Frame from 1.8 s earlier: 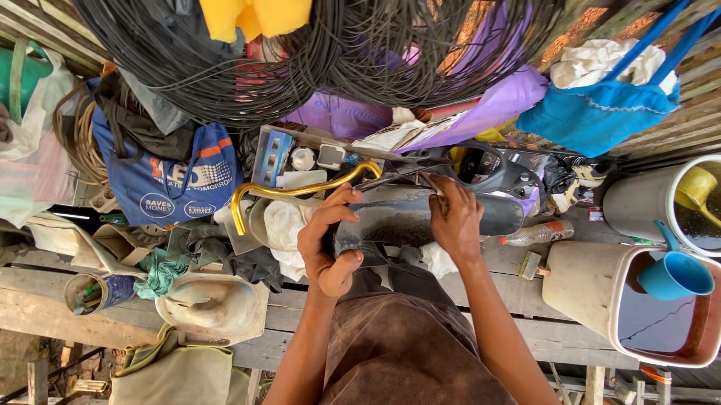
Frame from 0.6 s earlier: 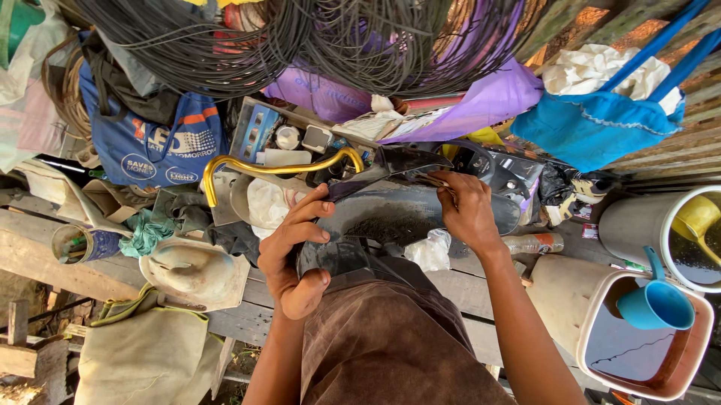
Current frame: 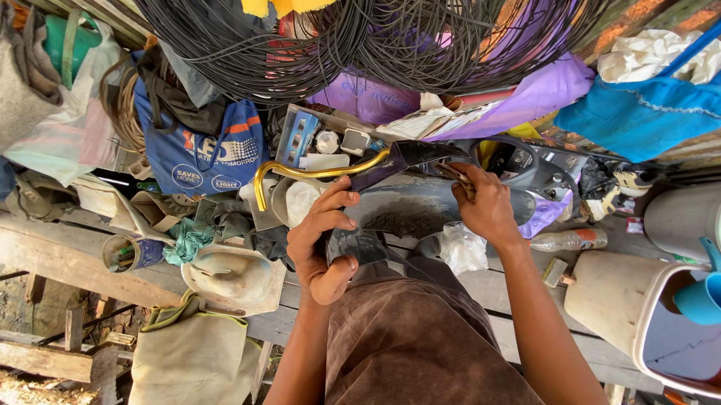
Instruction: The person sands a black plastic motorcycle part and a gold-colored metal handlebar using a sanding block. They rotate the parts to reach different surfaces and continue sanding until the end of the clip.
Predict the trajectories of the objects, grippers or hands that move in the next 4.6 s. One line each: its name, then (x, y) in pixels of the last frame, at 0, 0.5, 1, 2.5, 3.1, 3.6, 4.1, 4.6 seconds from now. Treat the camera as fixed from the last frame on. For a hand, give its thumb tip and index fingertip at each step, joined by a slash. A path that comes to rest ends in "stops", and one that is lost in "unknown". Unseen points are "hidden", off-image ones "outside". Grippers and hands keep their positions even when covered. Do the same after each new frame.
black plastic motorcycle fender: (411, 204) (381, 207) (360, 202) (356, 197) (366, 195) (370, 199) (376, 202) (377, 200)
tan sanding block: (455, 177) (431, 182) (420, 179) (403, 184) (430, 178) (430, 188) stops
left hand: (353, 260)/(351, 222) (318, 256)/(319, 218) (290, 253)/(294, 213) (299, 246)/(295, 207) (305, 252)/(304, 213) (308, 255)/(307, 217) stops
right hand: (453, 185)/(452, 163) (434, 191)/(432, 172) (426, 186)/(418, 167) (401, 205)/(401, 175) (421, 197)/(427, 167) (425, 202)/(430, 173) stops

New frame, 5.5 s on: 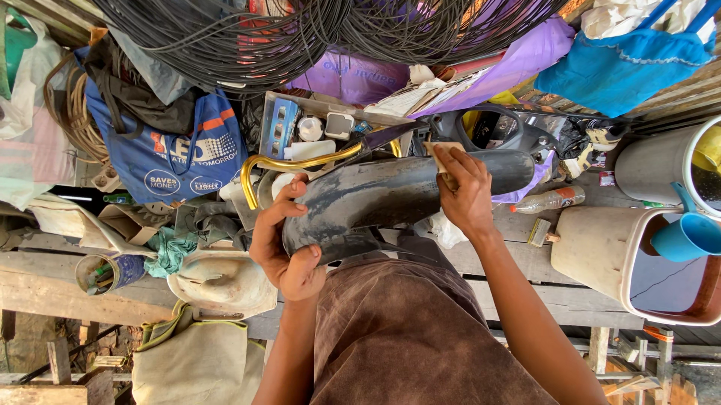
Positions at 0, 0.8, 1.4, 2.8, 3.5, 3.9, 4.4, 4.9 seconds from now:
black plastic motorcycle fender: (394, 189) (399, 189) (400, 189) (379, 174) (370, 175) (391, 169) (434, 166) (506, 166)
tan sanding block: (446, 159) (466, 156) (445, 163) (458, 190) (459, 208) (379, 259) (461, 249) (540, 251)
left hand: (312, 248)/(300, 209) (305, 248)/(293, 206) (327, 247)/(314, 201) (271, 235)/(260, 190) (290, 205)/(274, 160) (347, 190)/(325, 155) (310, 174)/(318, 156) (392, 252)/(362, 169)
right hand: (443, 180)/(439, 150) (463, 169)/(459, 145) (444, 170)/(446, 146) (452, 201)/(449, 181) (455, 192)/(452, 177) (364, 233)/(373, 224) (449, 226)/(453, 231) (581, 204)/(557, 175)

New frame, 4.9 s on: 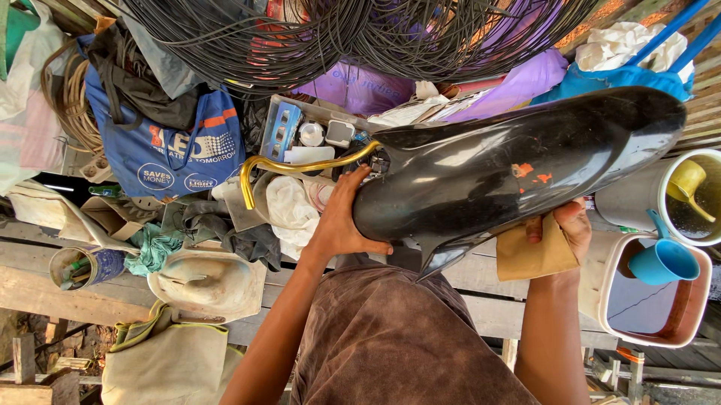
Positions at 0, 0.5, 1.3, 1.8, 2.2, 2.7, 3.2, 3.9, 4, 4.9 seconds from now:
black plastic motorcycle fender: (507, 169) (456, 174) (406, 202) (413, 201) (417, 200) (436, 199) (463, 195) (499, 191) (498, 191) (477, 191)
tan sanding block: (535, 252) (518, 226) (476, 168) (490, 166) (492, 166) (518, 164) (560, 155) (596, 142) (589, 141) (561, 167)
left hand: (391, 248)/(367, 166) (382, 242)/(362, 173) (384, 238)/(374, 175) (385, 238)/(381, 175) (392, 238)/(390, 176) (400, 236)/(399, 178) (421, 239)/(414, 184) (457, 233)/(456, 182) (460, 232)/(457, 181) (435, 249)/(414, 186)
right hand: (577, 208)/(555, 180) (559, 186)/(527, 182) (459, 193)/(461, 174) (475, 184)/(473, 166) (481, 190)/(478, 166) (501, 190)/(506, 165) (560, 160)/(564, 140) (596, 150)/(596, 131) (578, 163)/(580, 142) (547, 183)/(561, 160)

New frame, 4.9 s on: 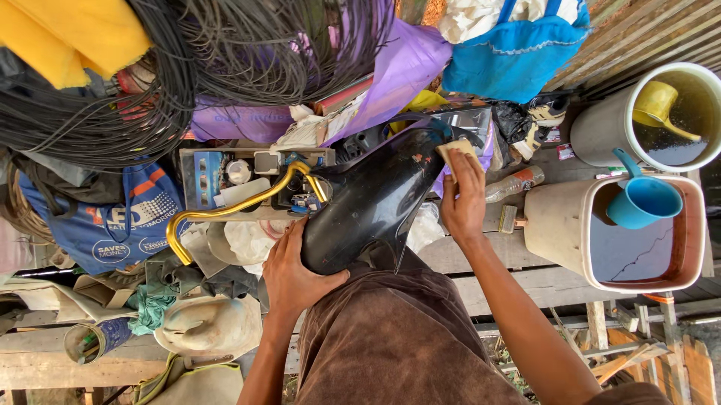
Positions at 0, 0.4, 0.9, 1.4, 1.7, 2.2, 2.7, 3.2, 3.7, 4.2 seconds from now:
black plastic motorcycle fender: (372, 202) (338, 217) (333, 223) (356, 236) (394, 243) (468, 237) (464, 227) (433, 210) (416, 202) (437, 196)
tan sanding block: (456, 155) (416, 169) (403, 191) (419, 210) (464, 209) (536, 195) (521, 194) (505, 168) (477, 166) (497, 157)
left hand: (343, 271)/(304, 215) (313, 280)/(274, 224) (304, 289)/(269, 230) (326, 295)/(297, 235) (370, 292)/(343, 234) (447, 280)/(427, 225) (451, 268)/(428, 216) (415, 254)/(394, 198) (401, 242)/(382, 183) (415, 233)/(405, 176)
right hand: (449, 174)/(453, 148) (411, 195)/(406, 171) (395, 219)/(393, 194) (410, 241)/(412, 211) (457, 236)/(458, 209) (526, 215)/(528, 190) (510, 223)/(507, 200) (497, 192)/(498, 163) (467, 199)/(465, 171) (485, 184)/(487, 155)

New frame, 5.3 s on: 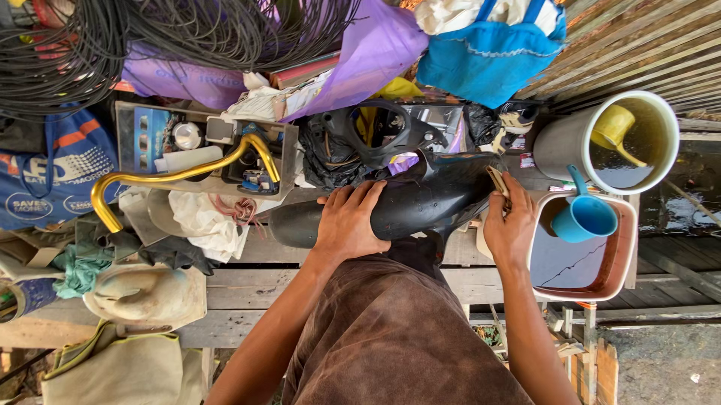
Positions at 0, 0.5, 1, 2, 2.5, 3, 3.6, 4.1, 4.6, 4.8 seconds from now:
black plastic motorcycle fender: (408, 202) (416, 196) (405, 190) (406, 166) (402, 169) (397, 172) (390, 185) (390, 187) (391, 187) (400, 188)
tan sanding block: (498, 187) (504, 175) (470, 177) (484, 177) (491, 167) (461, 172) (431, 171) (438, 161) (444, 172) (481, 176)
left hand: (383, 240)/(382, 181) (389, 235)/(386, 174) (382, 233)/(369, 173) (368, 218)/(355, 164) (364, 220)/(350, 167) (365, 222)/(348, 167) (381, 224)/(362, 160) (379, 220)/(376, 158) (378, 219)/(381, 157) (378, 226)/(381, 166)
right hand: (495, 195)/(504, 173) (491, 200)/(491, 178) (458, 187)/(476, 164) (465, 190)/(491, 156) (472, 176)/(491, 150) (445, 191)/(458, 158) (418, 188)/(428, 155) (421, 176)/(433, 143) (430, 193)/(441, 159) (469, 178)/(486, 157)

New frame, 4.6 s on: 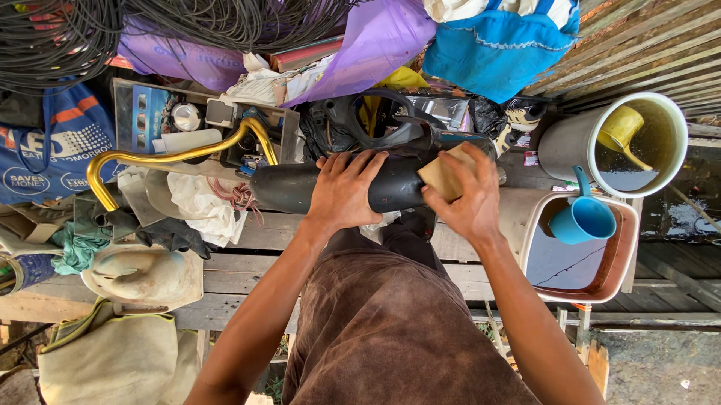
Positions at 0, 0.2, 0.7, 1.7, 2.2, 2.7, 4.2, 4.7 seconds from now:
black plastic motorcycle fender: (392, 183) (401, 185) (401, 166) (381, 126) (377, 124) stops
tan sanding block: (446, 172) (485, 177) (468, 171) (412, 135) (411, 136) (417, 135) (293, 179) (242, 155)
gold metal handlebar: (180, 158) (180, 158) (180, 158) (180, 158) (180, 158) (180, 158) (180, 158) (147, 158)
left hand: (376, 215)/(383, 152) (376, 222)/(382, 162) (373, 199)/(378, 146) (354, 159)/(350, 108) (358, 158)/(343, 108) (357, 153)/(327, 120) (133, 230)/(128, 222) (95, 205)/(69, 203)
right hand: (431, 192)/(444, 158) (472, 179)/(491, 159) (458, 170)/(470, 161) (401, 137)/(416, 121) (398, 139)/(414, 120) (404, 137)/(420, 119) (297, 156)/(288, 157) (230, 131)/(227, 138)

